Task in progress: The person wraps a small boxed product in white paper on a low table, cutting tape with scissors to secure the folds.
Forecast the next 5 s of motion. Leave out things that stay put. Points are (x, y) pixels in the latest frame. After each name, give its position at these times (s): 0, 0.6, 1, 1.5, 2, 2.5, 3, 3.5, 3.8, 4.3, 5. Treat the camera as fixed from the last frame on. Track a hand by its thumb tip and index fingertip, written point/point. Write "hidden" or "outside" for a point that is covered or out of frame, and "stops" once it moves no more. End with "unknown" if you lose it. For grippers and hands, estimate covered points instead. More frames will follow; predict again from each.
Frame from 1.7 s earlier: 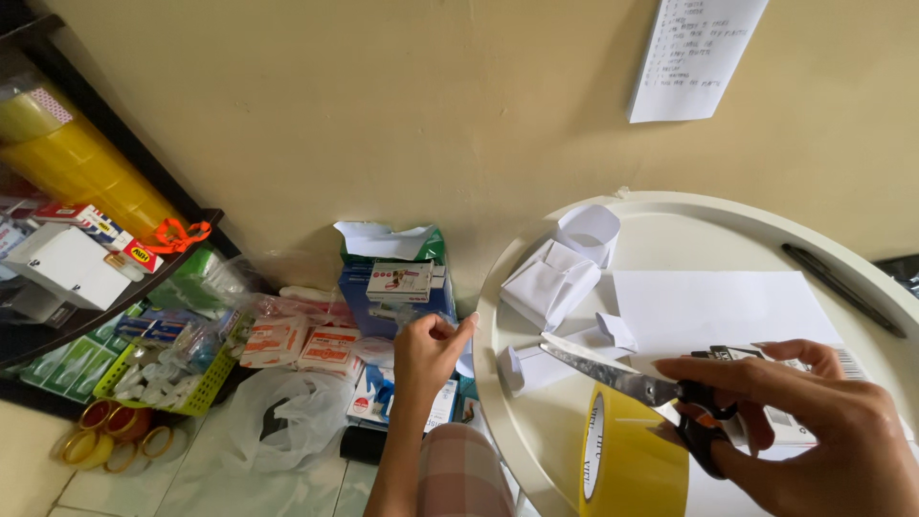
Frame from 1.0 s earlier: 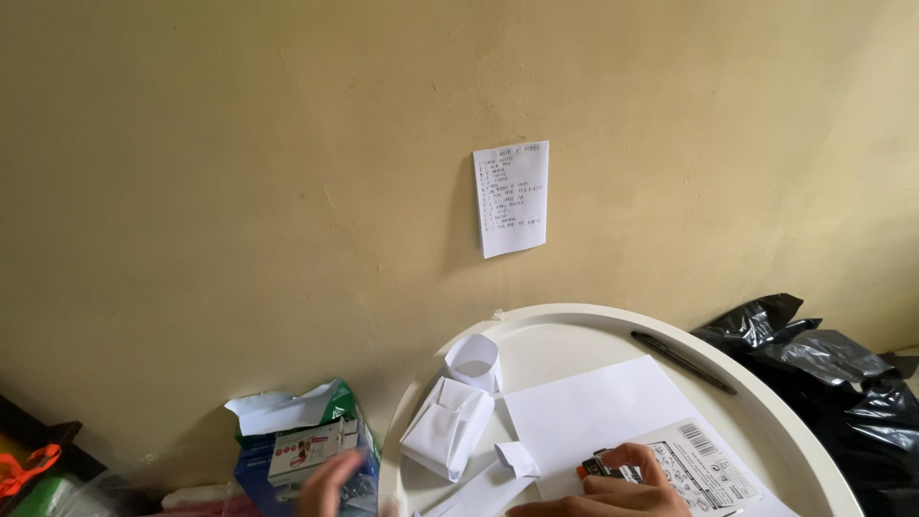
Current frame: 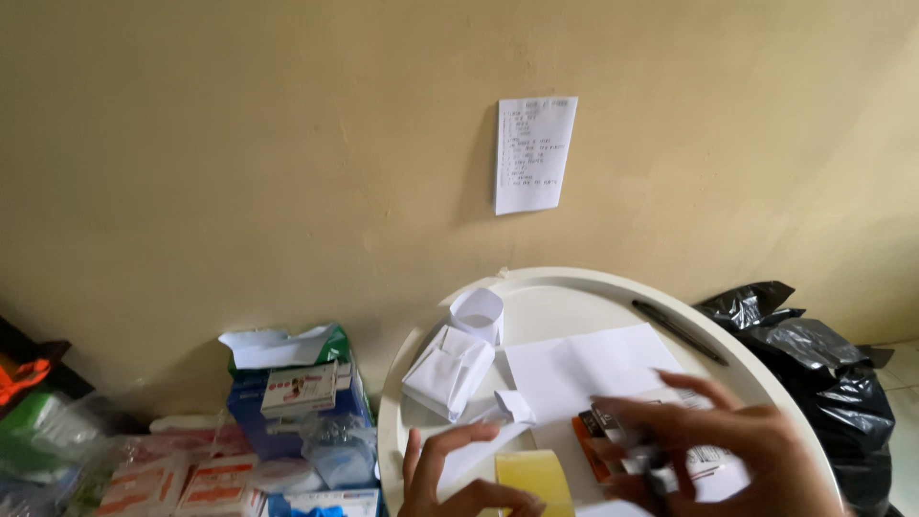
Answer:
black-handled scissors: (643, 457) (650, 475) (624, 475) (626, 482) (630, 472) (590, 442) (523, 438) (516, 478) (533, 505) (545, 412) (576, 395)
yellowish packing tape roll: (533, 485) outside outside (539, 480) (542, 491) (533, 500) outside outside (536, 508) (539, 506) (529, 504)
left hand: (530, 505)/outside (533, 489)/(529, 494) (531, 493)/(528, 495) (550, 506)/(532, 475) (544, 491)/(530, 453) (533, 465)/(518, 424) (532, 467)/(506, 458) (490, 420)/(462, 390) (578, 514)/(452, 374) (566, 506)/(461, 362) (360, 459)/(350, 479)
right hand: (622, 481)/(602, 412) outside/(641, 441) outside/(616, 452) (698, 491)/(616, 460) (676, 506)/(626, 448) (627, 475)/(588, 424) (568, 478)/(531, 434) (551, 492)/(527, 454) (554, 505)/(544, 464) (604, 457)/(558, 401) (578, 441)/(585, 388)

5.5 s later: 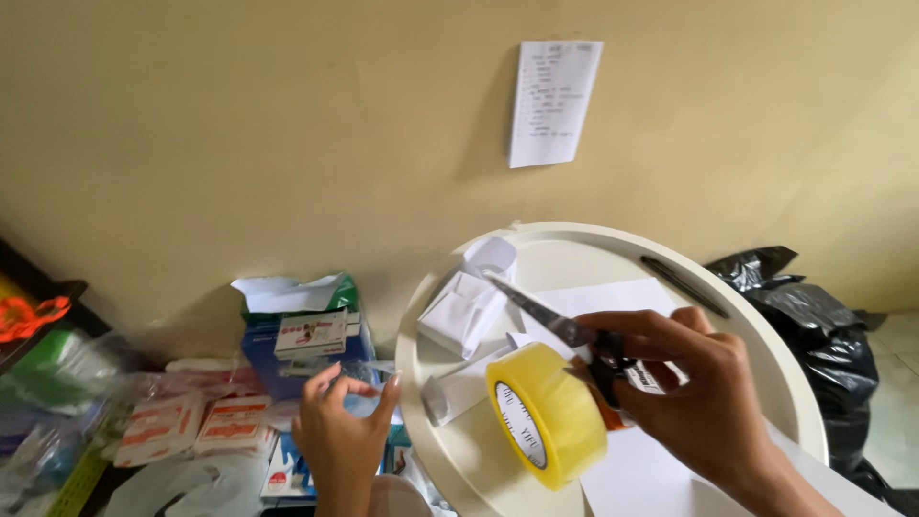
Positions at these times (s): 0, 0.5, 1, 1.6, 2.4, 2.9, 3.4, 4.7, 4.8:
black-handled scissors: (577, 335) (563, 346) (558, 346) (546, 359) (643, 377) (634, 373) (638, 381) (559, 343) (558, 344)
yellowish packing tape roll: (547, 414) (551, 417) (554, 420) (556, 434) (559, 432) (562, 436) (560, 434) (544, 421) (543, 422)
left hand: (394, 385)/(373, 403) (398, 383)/(370, 411) (398, 371)/(341, 384) (557, 386)/(559, 387) (548, 371)/(550, 374) (550, 373)/(555, 374) (559, 390)/(553, 364) (395, 339)/(378, 355) (397, 340)/(380, 356)
right hand: (591, 369)/(586, 323) (611, 379)/(576, 327) (614, 377)/(575, 332) (594, 376)/(569, 340) (696, 436)/(653, 351) (683, 434)/(641, 352) (684, 428)/(643, 363) (603, 379)/(574, 343) (605, 381)/(574, 343)

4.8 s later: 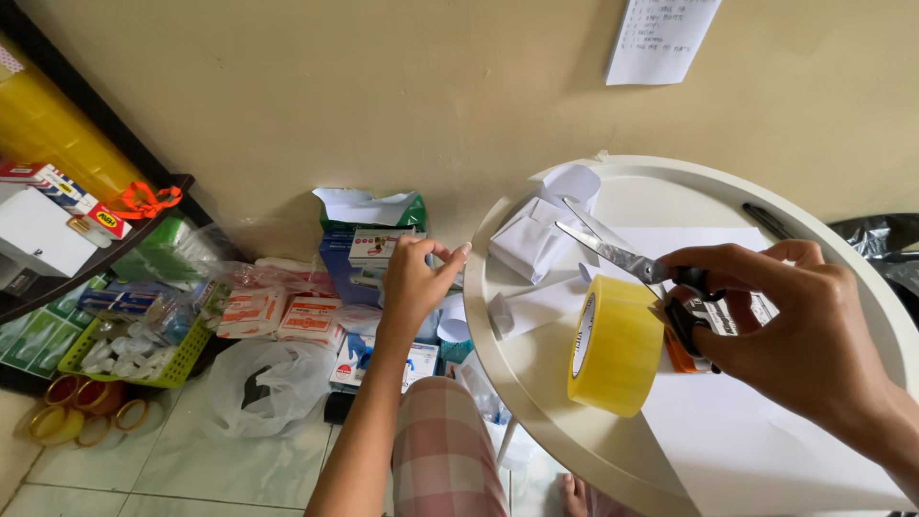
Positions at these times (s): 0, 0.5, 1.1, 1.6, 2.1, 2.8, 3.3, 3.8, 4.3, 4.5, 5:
black-handled scissors: (646, 270) (644, 280) (645, 272) (822, 291) (735, 306) (727, 322) (723, 305) (702, 265) (625, 262) (639, 267) (639, 275)
yellowish packing tape roll: (616, 345) (615, 345) (629, 345) (646, 344) (656, 344) (652, 351) (643, 346) (635, 346) (622, 340) stops
left hand: (469, 254)/(450, 269) (479, 267)/(446, 274) (641, 329)/(635, 291) (643, 295)/(644, 299) (659, 298)/(652, 305) (658, 295)/(651, 301) (641, 305)/(621, 232) (637, 296)/(593, 220) (601, 270)/(586, 210) (504, 217)/(493, 202) (469, 238)/(454, 248)
right hand: (693, 314)/(666, 270) (691, 318)/(661, 278) (697, 317)/(666, 269) (825, 349)/(824, 237) (785, 348)/(742, 284) (774, 357)/(727, 302) (770, 337)/(736, 293) (739, 288)/(717, 240) (661, 291)/(643, 262) (681, 302)/(652, 260) (680, 304)/(654, 270)

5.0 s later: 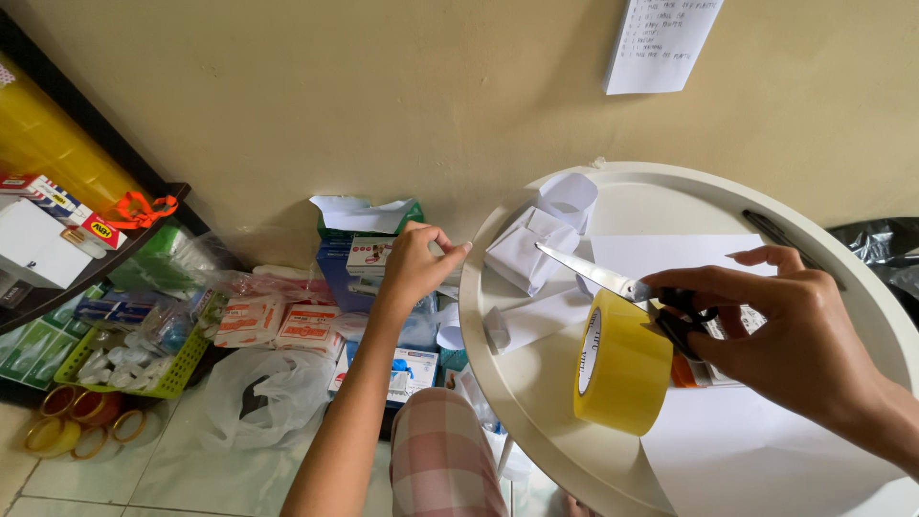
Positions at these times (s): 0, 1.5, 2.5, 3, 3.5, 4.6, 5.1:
black-handled scissors: (638, 293) (630, 300) (771, 311) (748, 361) (758, 366) (776, 345) (761, 343)
yellowish packing tape roll: (622, 362) (626, 370) (651, 365) (669, 373) (666, 386) (674, 411) (654, 396)
left hand: (465, 250)/(449, 260) (470, 234)/(442, 216) (655, 320)/(653, 323) (680, 331)/(678, 344) (691, 315)/(695, 317) (689, 320)/(685, 325) (685, 321)/(679, 324)
right hand: (679, 323)/(652, 290) (676, 332)/(645, 291) (702, 372)/(727, 336) (648, 417)/(697, 382) (698, 413)/(718, 351) (825, 428)/(792, 317) (810, 410)/(775, 318)

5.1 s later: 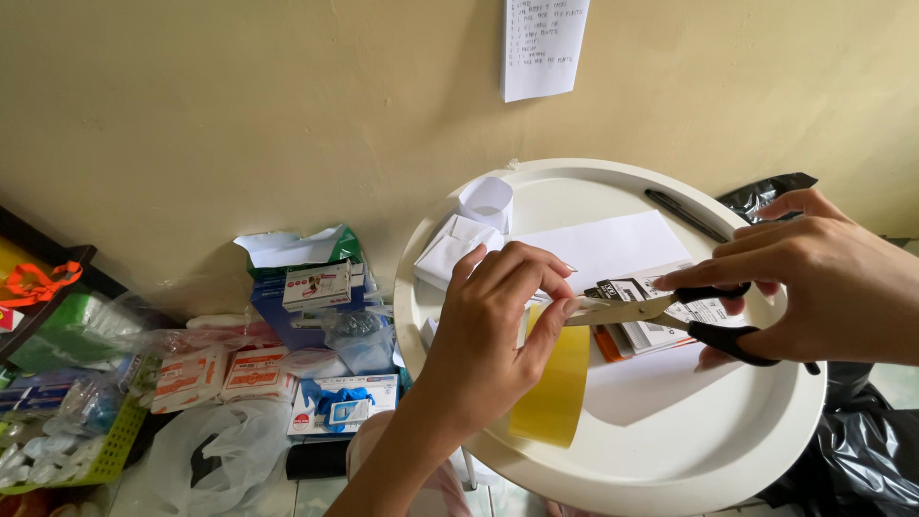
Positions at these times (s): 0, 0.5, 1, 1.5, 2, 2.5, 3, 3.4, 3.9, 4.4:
black-handled scissors: (652, 309) (665, 314) (642, 286) (545, 277) (560, 277) (555, 273) (550, 284) (535, 287) (747, 172) (649, 311)
left hand: (567, 302)/(563, 305) (560, 329)/(569, 295) (556, 309)/(539, 220) (549, 301)/(533, 236) (395, 245)/(382, 250) (397, 258)/(380, 265) (404, 264)/(384, 275) (487, 294)/(463, 208) (566, 319)/(561, 323) (566, 315)/(568, 314)
right hand: (700, 360)/(658, 284) (716, 365)/(678, 295) (668, 370)/(645, 266) (597, 306)/(570, 271) (615, 318)/(583, 264) (613, 312)/(580, 261) (592, 327)/(577, 273) (585, 311)/(548, 280) (673, 274)/(702, 241) (696, 363)/(655, 285)

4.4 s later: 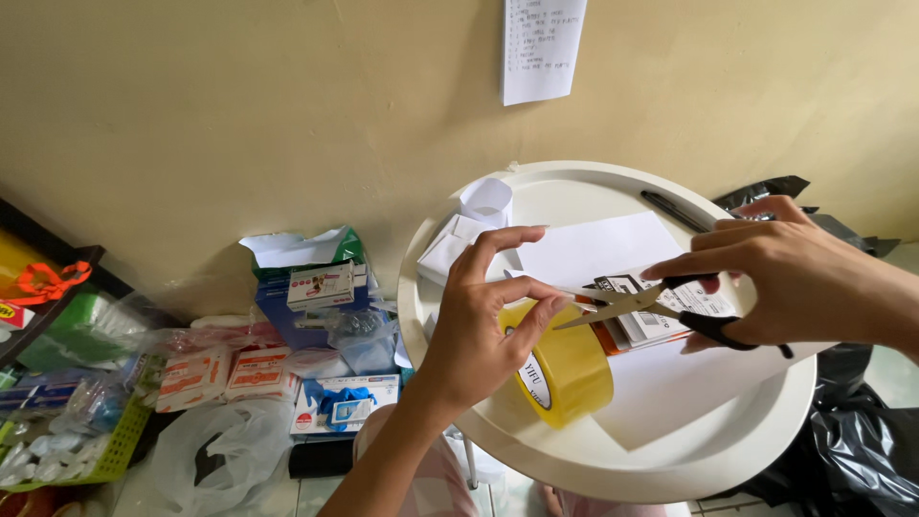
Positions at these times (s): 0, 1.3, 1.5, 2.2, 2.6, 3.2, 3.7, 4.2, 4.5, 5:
black-handled scissors: (643, 300) (655, 283) (689, 194) (592, 199) (576, 199) (557, 205) (534, 202) stops
yellowish packing tape roll: (559, 362) (545, 362) (539, 363) (531, 334) (524, 325) (528, 316) (521, 332) (532, 345) (533, 350) (537, 354)
left hand: (562, 300)/(564, 300) (551, 332)/(521, 261) (542, 332)/(513, 271) (535, 331)/(516, 285) (532, 332)/(516, 290) (528, 320)/(514, 281) (514, 306)/(486, 260) (455, 288)/(430, 249) (387, 232)/(379, 242) (402, 240)/(387, 250)
right hand: (689, 352)/(650, 277) (691, 308)/(673, 269) (693, 263)/(719, 202) (600, 237)/(623, 199) (596, 230)/(608, 201) (584, 218)/(579, 218) (535, 337)/(537, 316) (542, 321)/(555, 323) (547, 333)/(556, 332) (552, 346)/(561, 341)

